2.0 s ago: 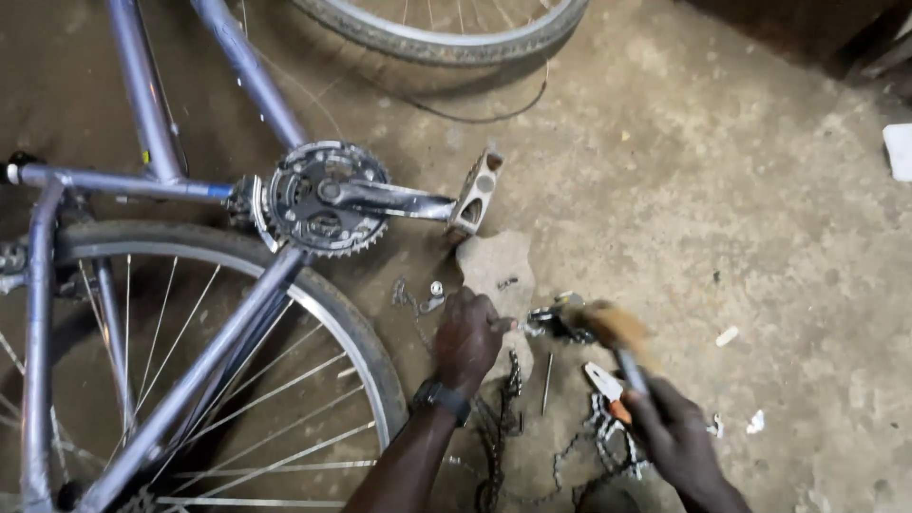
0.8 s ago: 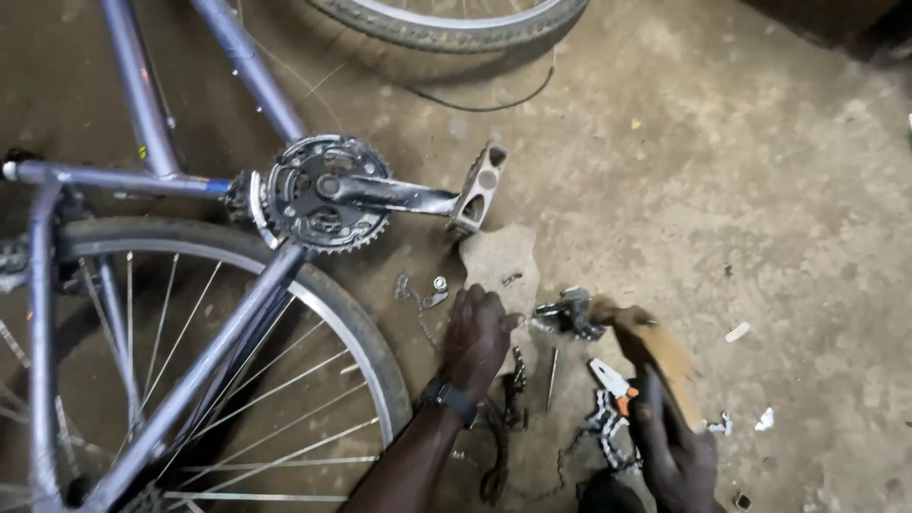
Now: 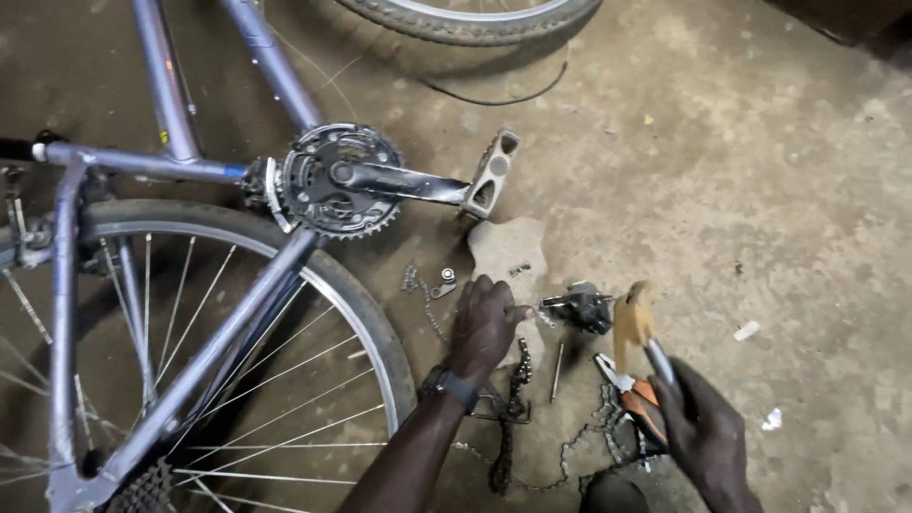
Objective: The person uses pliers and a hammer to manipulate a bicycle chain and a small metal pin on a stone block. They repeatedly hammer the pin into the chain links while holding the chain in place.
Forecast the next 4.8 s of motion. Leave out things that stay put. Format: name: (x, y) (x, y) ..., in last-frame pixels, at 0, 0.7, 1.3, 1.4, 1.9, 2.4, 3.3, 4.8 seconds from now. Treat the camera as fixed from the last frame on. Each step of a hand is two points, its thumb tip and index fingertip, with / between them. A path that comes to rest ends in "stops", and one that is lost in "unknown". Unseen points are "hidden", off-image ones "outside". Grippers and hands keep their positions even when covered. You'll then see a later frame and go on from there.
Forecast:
claw hammer with metal handle: (658, 361) (682, 368) stops
bicycle chain: (523, 365) (539, 361) (568, 410) (581, 413) (572, 411) (570, 413) (567, 413) (512, 364)
left hand: (528, 310)/(507, 313) (544, 359)/(538, 353) (551, 412)/(555, 410) (551, 411)/(561, 411) (560, 429)/(558, 410) (562, 430)/(557, 413) (559, 429)/(554, 412) (531, 431)/(536, 430)
right hand: (659, 391)/(671, 364) (574, 373)/(569, 360) (620, 419)/(609, 416) (622, 426)/(620, 423) (630, 416)/(624, 413) (636, 422)/(625, 422) (632, 423)/(624, 417) (565, 433)/(558, 421)

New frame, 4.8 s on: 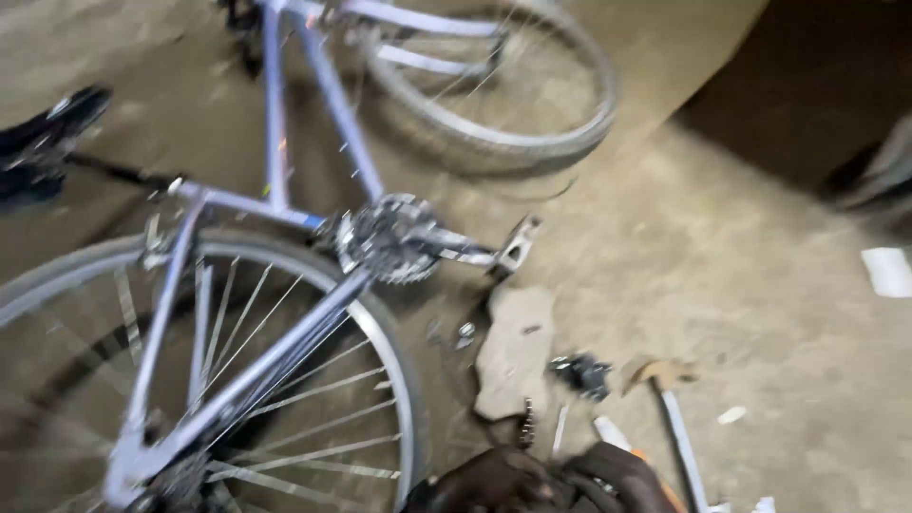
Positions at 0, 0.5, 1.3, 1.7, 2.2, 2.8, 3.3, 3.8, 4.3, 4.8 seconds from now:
claw hammer with metal handle: (674, 425) (674, 425) (674, 425) (674, 425) (674, 425) (675, 406) (623, 457) (618, 447) (648, 462) (608, 456)
bicycle chain: (529, 425) (526, 432) (540, 410) (542, 414) (548, 418) (553, 411) (550, 409) (549, 411) (554, 415) (547, 410)
left hand: (542, 495)/(547, 497) (516, 430)/(525, 429) (530, 413)/(523, 413) (529, 413)/(504, 411) (534, 415)/(505, 411) (541, 411)/(517, 410) (536, 408)/(513, 410) (540, 410)/(519, 415) stops
right hand: (575, 485)/(569, 474) (552, 440)/(549, 429) (566, 418)/(559, 412) (566, 419)/(557, 415) (570, 422)/(560, 420) (673, 443)/(683, 430) (617, 501)/(619, 508) (615, 495)/(613, 477) (640, 505)/(636, 491) (601, 497)/(595, 496)

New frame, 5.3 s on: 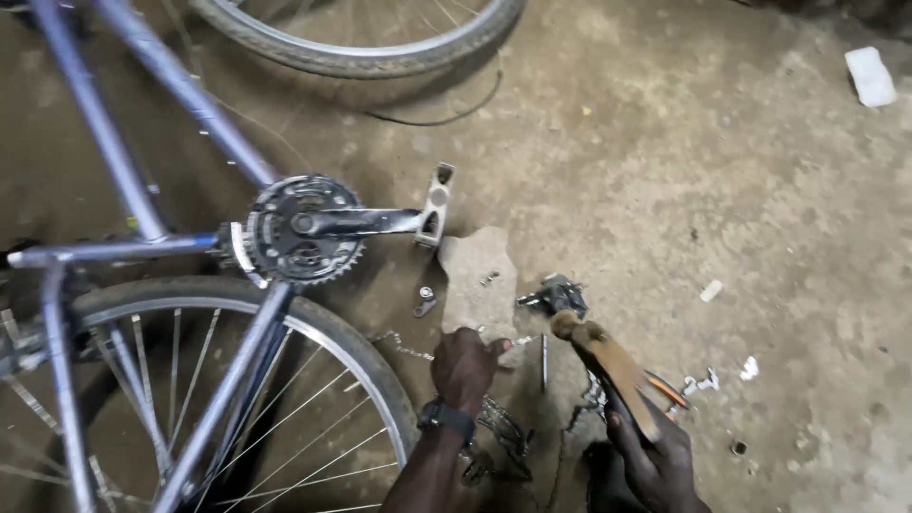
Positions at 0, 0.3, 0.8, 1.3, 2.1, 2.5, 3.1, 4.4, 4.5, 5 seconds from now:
claw hammer with metal handle: (618, 388) (605, 379) (624, 391) (641, 382) (632, 388) (690, 365) (682, 367) stops
bicycle chain: (519, 342) (522, 344) (528, 345) (523, 343) (525, 348) (550, 386) (610, 427) (594, 433) stops
left hand: (506, 344)/(483, 362) (502, 346)/(479, 353) (512, 347)/(489, 363) (511, 348)/(484, 354) (511, 353)/(486, 357) (561, 388)/(556, 379) (610, 445)/(608, 419) (585, 447)/(586, 434) (595, 448)/(592, 430) (592, 452)/(595, 437)
right hand: (617, 423)/(611, 412) (605, 414)/(608, 392) (620, 432)/(619, 411) (633, 421)/(638, 398) (628, 415)/(632, 385) (680, 378)/(688, 355) (634, 440)/(620, 422) (656, 450)/(665, 447) (655, 445)/(661, 442) (642, 449)/(642, 435)

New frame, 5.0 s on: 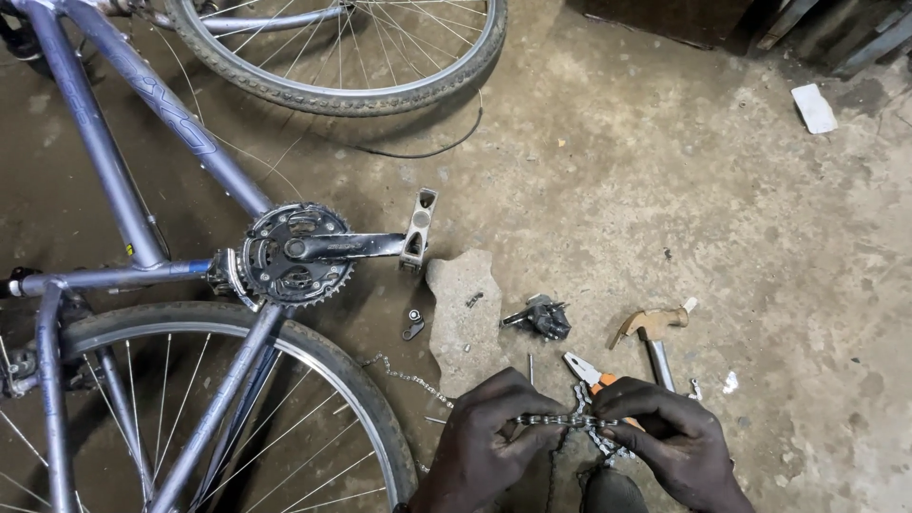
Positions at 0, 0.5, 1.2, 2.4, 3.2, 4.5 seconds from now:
bicycle chain: (556, 419) (559, 421) (563, 418) (477, 361) (473, 363) (467, 371)
thin metal punch pin: (532, 370) (532, 370) (532, 370) hidden (497, 359) (472, 359)
left hand: (558, 434)/(559, 419) (562, 435)/(556, 419) (553, 432)/(551, 422) (464, 380)/(458, 377) (488, 372)/(467, 393) (475, 382)/(465, 365)
right hand: (609, 434)/(607, 421) (607, 436)/(610, 427) (591, 437)/(587, 420) (498, 363)/(492, 340) (506, 365)/(509, 347) (485, 362)/(474, 355)

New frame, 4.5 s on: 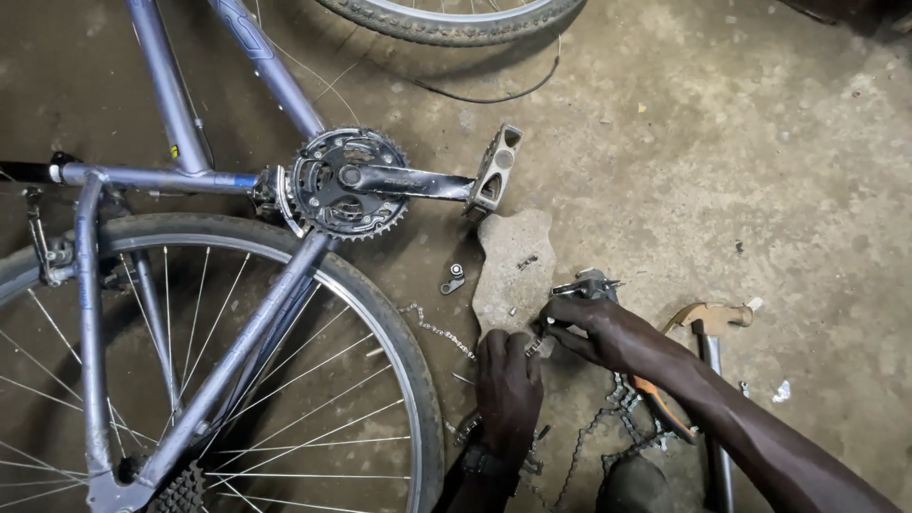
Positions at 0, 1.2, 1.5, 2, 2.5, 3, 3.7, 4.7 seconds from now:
claw hammer with metal handle: (711, 365) (708, 353) (609, 358) (623, 363) (618, 362) (710, 360) (717, 401) (717, 401)
bicycle chain: (533, 346) (544, 341) (537, 448) (535, 454) (540, 453) (557, 343) (576, 354) (581, 447)
thin metal punch pin: (543, 335) (539, 337) hidden hidden hidden hidden hidden (535, 426)
left hand: (536, 359)/(529, 339) (545, 347)/(541, 344) (541, 350)/(549, 334) (547, 343)/(545, 329) (544, 344)/(549, 332) (545, 345)/(549, 340) (558, 354)/(560, 351) (558, 467)/(569, 415)
right hand: (559, 341)/(548, 331) (695, 362)/(715, 314) (612, 389)/(599, 388) (621, 397)/(608, 355) (612, 388)/(595, 365) (706, 367)/(717, 335) (585, 364)/(572, 358) (585, 455)/(588, 436)

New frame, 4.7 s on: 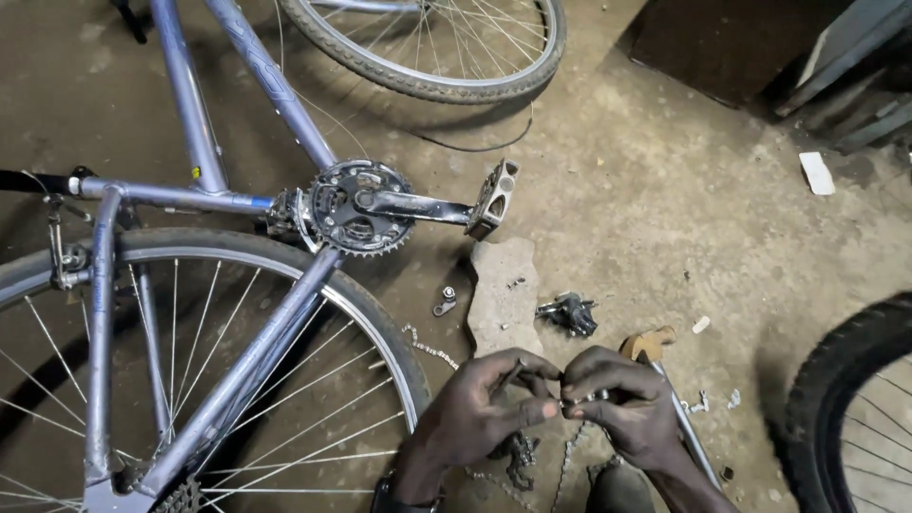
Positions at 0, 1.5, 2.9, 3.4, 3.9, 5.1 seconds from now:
bicycle chain: (566, 403) (544, 389) (496, 345) (501, 347) stops
thin metal punch pin: (530, 373) (490, 375) hidden hidden hidden hidden
left hand: (549, 411)/(554, 379) (524, 415)/(518, 394) (496, 360)/(488, 345) (507, 353)/(501, 324) (508, 365)/(499, 357) (508, 360)/(497, 354)
right hand: (568, 415)/(570, 398) (568, 384)/(559, 379) (524, 343)/(521, 335) (512, 351)/(498, 319) (528, 345)/(517, 338) (528, 343)/(515, 338)

